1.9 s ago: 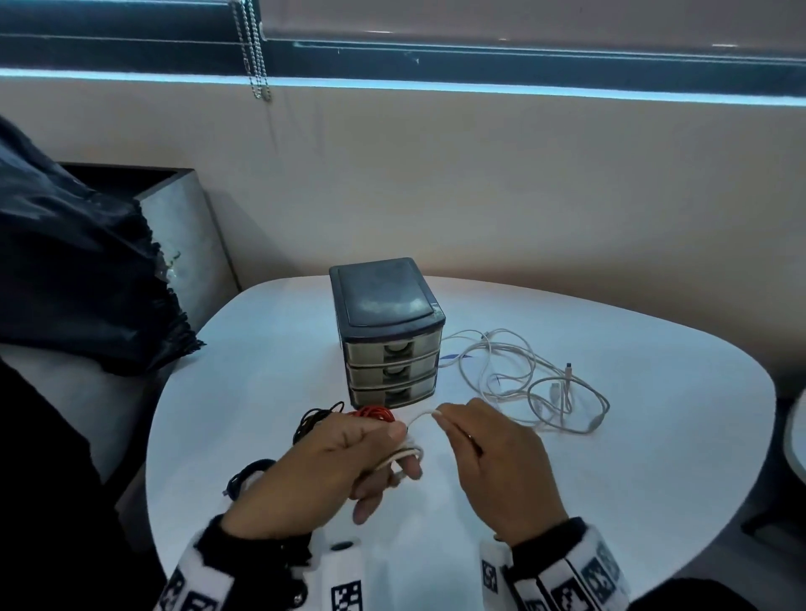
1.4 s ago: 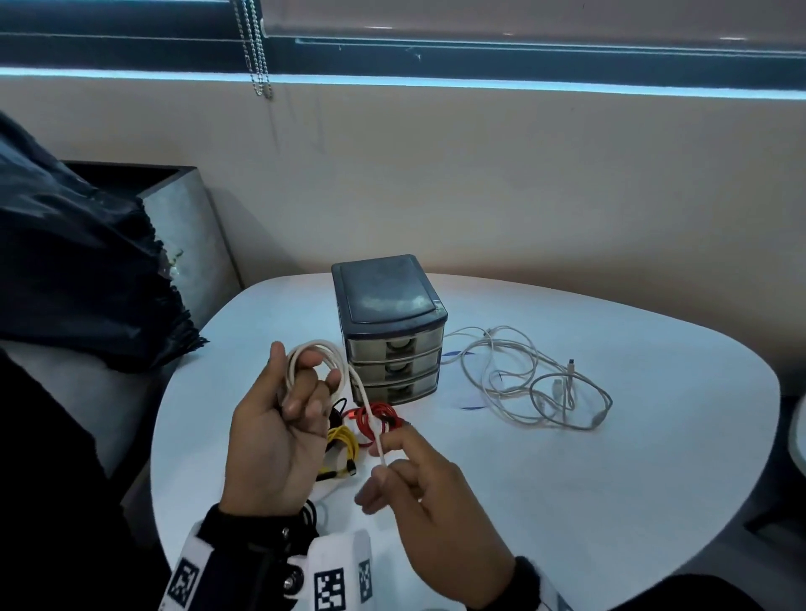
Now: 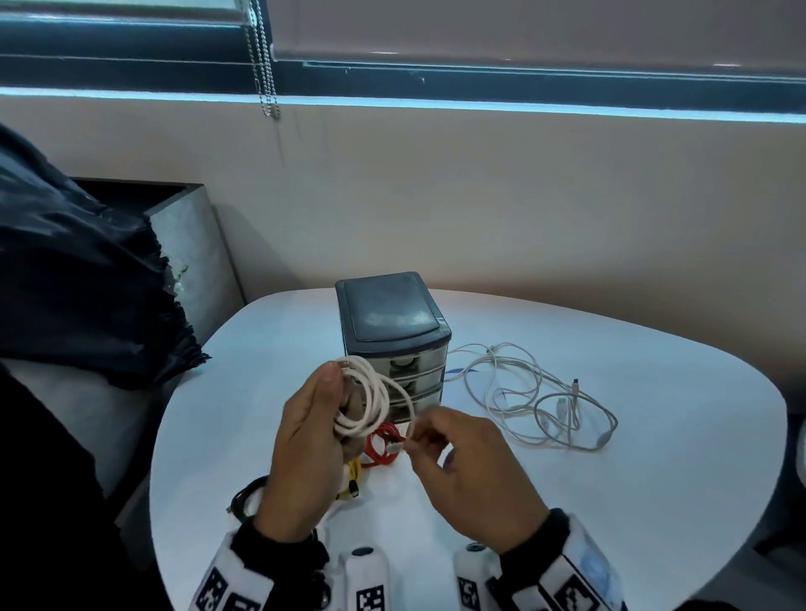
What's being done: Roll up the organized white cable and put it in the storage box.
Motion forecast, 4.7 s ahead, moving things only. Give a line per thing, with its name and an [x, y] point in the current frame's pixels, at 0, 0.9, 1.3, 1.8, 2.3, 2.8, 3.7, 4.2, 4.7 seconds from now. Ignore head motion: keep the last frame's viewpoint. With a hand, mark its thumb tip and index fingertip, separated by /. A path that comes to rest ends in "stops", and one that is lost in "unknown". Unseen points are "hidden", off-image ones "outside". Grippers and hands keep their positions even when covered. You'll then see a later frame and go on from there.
thick white USB cable: [365, 397] [404, 412] [413, 412] [390, 427] [386, 480] [411, 511] [377, 548] stops
pinkish-white USB cable: [523, 393] [523, 393] [523, 393] [523, 393] [523, 393] [523, 393] [535, 398] [568, 346] [571, 388]
left hand: [330, 363]/[373, 402] [368, 381]/[417, 390] [377, 386]/[403, 417] [363, 391]/[392, 414] [383, 426]/[389, 424] [270, 405]/[285, 407] [402, 380]/[408, 388] [610, 375]/[601, 335] [580, 353]/[580, 334]
right hand: [406, 443]/[411, 453] [401, 414]/[379, 410] [381, 429]/[376, 414] [379, 449]/[378, 424] [407, 449]/[402, 452] [437, 465]/[458, 473] [563, 389]/[565, 405] [566, 305]/[570, 328] [572, 312]/[553, 315]

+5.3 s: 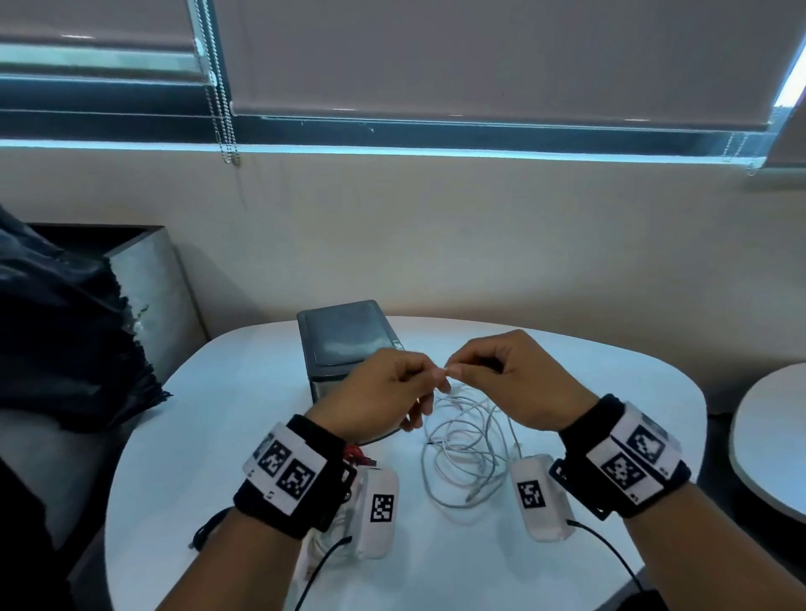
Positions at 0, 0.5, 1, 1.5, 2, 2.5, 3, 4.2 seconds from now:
pinkish-white USB cable: [453, 391] [384, 379] [386, 323] [393, 368] [394, 378] [396, 378] [352, 344] [374, 409]
left hand: [439, 368]/[439, 394] [361, 288]/[393, 290] [370, 290]/[396, 309] [380, 341]/[426, 369] [388, 354]/[431, 389] [398, 363]/[416, 408] [329, 321]/[369, 328] [366, 376]/[364, 427]
right hand: [447, 365]/[446, 379] [405, 406]/[408, 430] [437, 363]/[424, 382] [435, 351]/[423, 368] [444, 338]/[440, 354] [411, 370]/[414, 395] [391, 375]/[379, 393] [372, 414]/[370, 420]

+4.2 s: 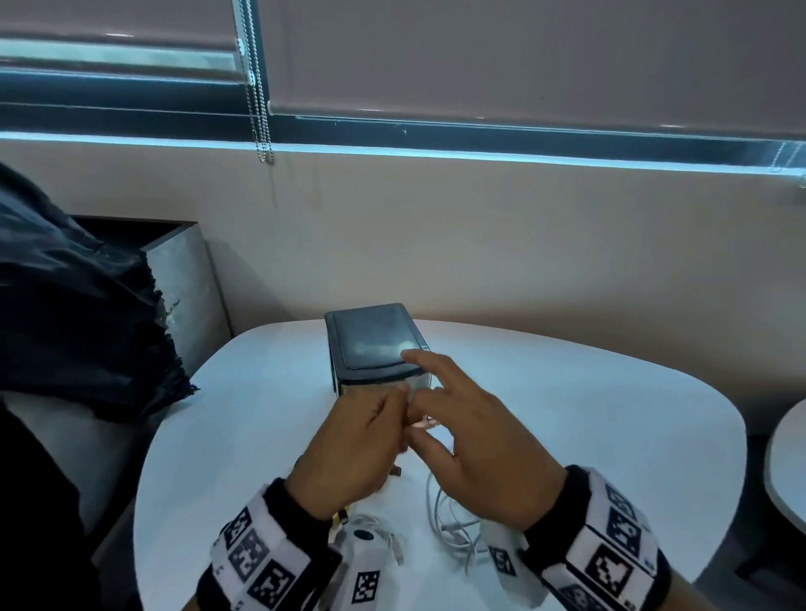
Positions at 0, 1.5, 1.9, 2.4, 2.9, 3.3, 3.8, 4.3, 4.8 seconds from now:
pinkish-white USB cable: [422, 422] [439, 385] [429, 400] [424, 428] [434, 427] [416, 422] [391, 491] [389, 473] [385, 451]
left hand: [404, 384]/[403, 438] [437, 412]/[462, 413] [412, 392]/[428, 379] [416, 387]/[430, 399] [430, 407]/[445, 392] [404, 404]/[428, 386] [337, 477]/[342, 473] [380, 452]/[397, 454] [378, 416]/[397, 431]
right hand: [411, 425]/[408, 430] [456, 352]/[450, 363] [436, 370]/[434, 385] [418, 380]/[427, 396] [437, 382]/[440, 405] [423, 397]/[425, 388] [403, 475]/[409, 477] [390, 450]/[397, 439] [423, 410]/[431, 433]

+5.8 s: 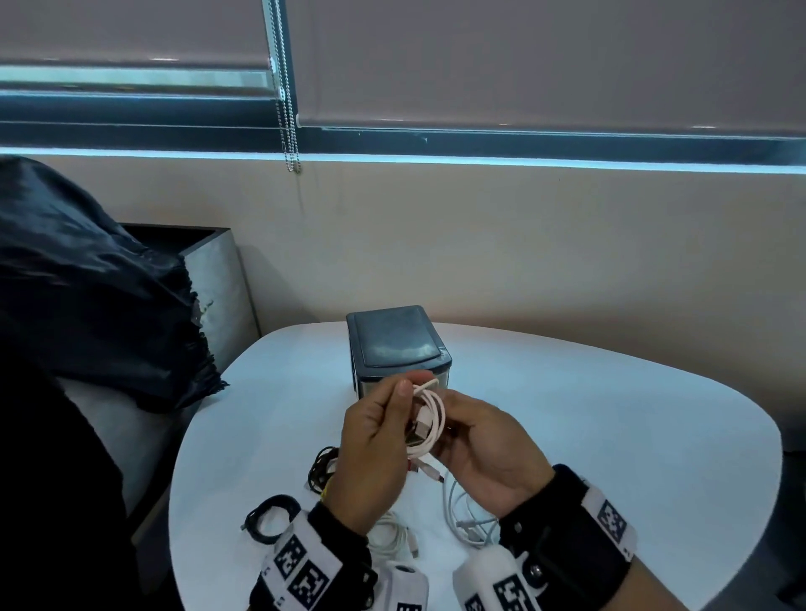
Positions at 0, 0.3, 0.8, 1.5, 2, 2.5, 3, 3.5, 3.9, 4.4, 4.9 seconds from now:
pinkish-white USB cable: [426, 421] [423, 415] [423, 419] [396, 407] [399, 412] [410, 422] [414, 477] [405, 491] [396, 504] stops
thin white charging cable: [470, 514] [470, 514] [470, 514] [470, 514] [470, 514] [470, 514] [470, 514] [489, 489] [572, 401] [532, 352] [535, 315]
left hand: [402, 380]/[431, 380] [407, 374]/[434, 380] [424, 389]/[437, 385] [393, 385]/[406, 390] [409, 394]/[419, 389] [380, 396]/[395, 411] [384, 542]/[379, 519] [439, 490]/[431, 484] [528, 521]/[499, 471] [538, 410]/[482, 350] [407, 381]/[407, 421]
right hand: [427, 398]/[406, 400] [437, 402]/[412, 407] [415, 422]/[430, 415] [408, 413]/[436, 445] [419, 425]/[439, 442] [429, 435]/[444, 447] [430, 473]/[442, 480] [478, 522]/[482, 471] [584, 334]/[580, 361] [527, 289]/[533, 323] [657, 242]/[646, 270]

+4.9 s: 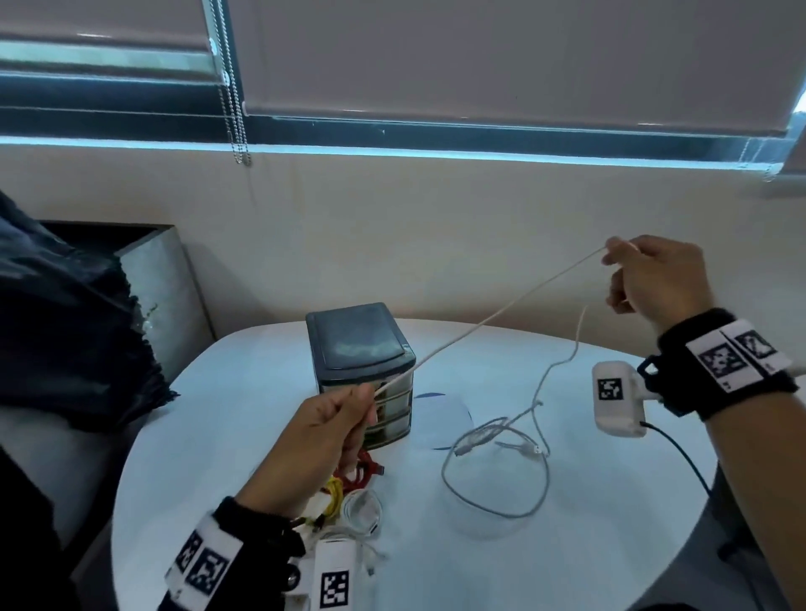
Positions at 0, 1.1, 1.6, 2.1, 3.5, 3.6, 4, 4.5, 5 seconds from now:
thin white charging cable: [491, 317] [372, 405] [409, 410] [365, 440] [357, 429] [357, 430] [387, 407] [405, 438] [380, 436]
left hand: [367, 385]/[368, 427] [316, 340]/[351, 326] [396, 410]/[422, 452] [369, 403]/[393, 434] [344, 368]/[374, 387] [357, 386]/[374, 421] [383, 393]/[418, 397] [403, 424]/[432, 457] [384, 410]/[389, 458]
right hand: [609, 235]/[599, 263] [401, 445]/[416, 471] [432, 368]/[439, 391] [396, 432]/[401, 461] [386, 494]/[384, 519] [393, 474]/[393, 503] [417, 431]/[414, 463] [431, 413]/[431, 446] [407, 447]/[410, 476]

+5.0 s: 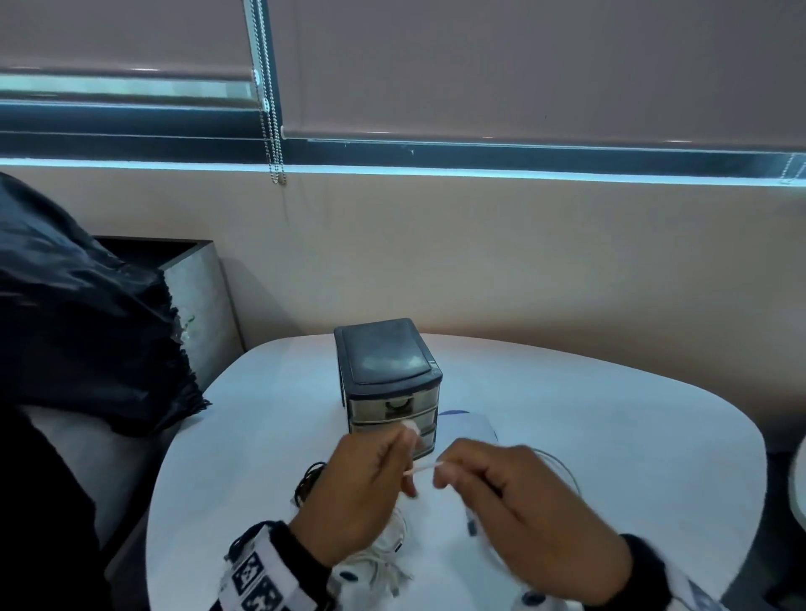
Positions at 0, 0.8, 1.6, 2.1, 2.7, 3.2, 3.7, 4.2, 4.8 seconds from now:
thin white charging cable: [417, 456] [414, 442] [414, 457] [406, 469] [449, 405] [410, 457] [423, 455] [435, 465] [443, 453]
left hand: [414, 428]/[418, 477] [406, 426]/[435, 459] [397, 435]/[419, 475] [367, 436]/[427, 442] [352, 442]/[365, 424] [393, 452]/[423, 452] [424, 480]/[440, 478] [433, 485]/[450, 485] [366, 411]/[392, 416]
right hand: [439, 466]/[441, 497] [402, 522]/[405, 535] [403, 463]/[389, 462] [416, 453]/[411, 456] [469, 396]/[466, 409] [424, 435]/[416, 449] [435, 430]/[433, 450] [432, 440]/[437, 466] [449, 443]/[468, 474]

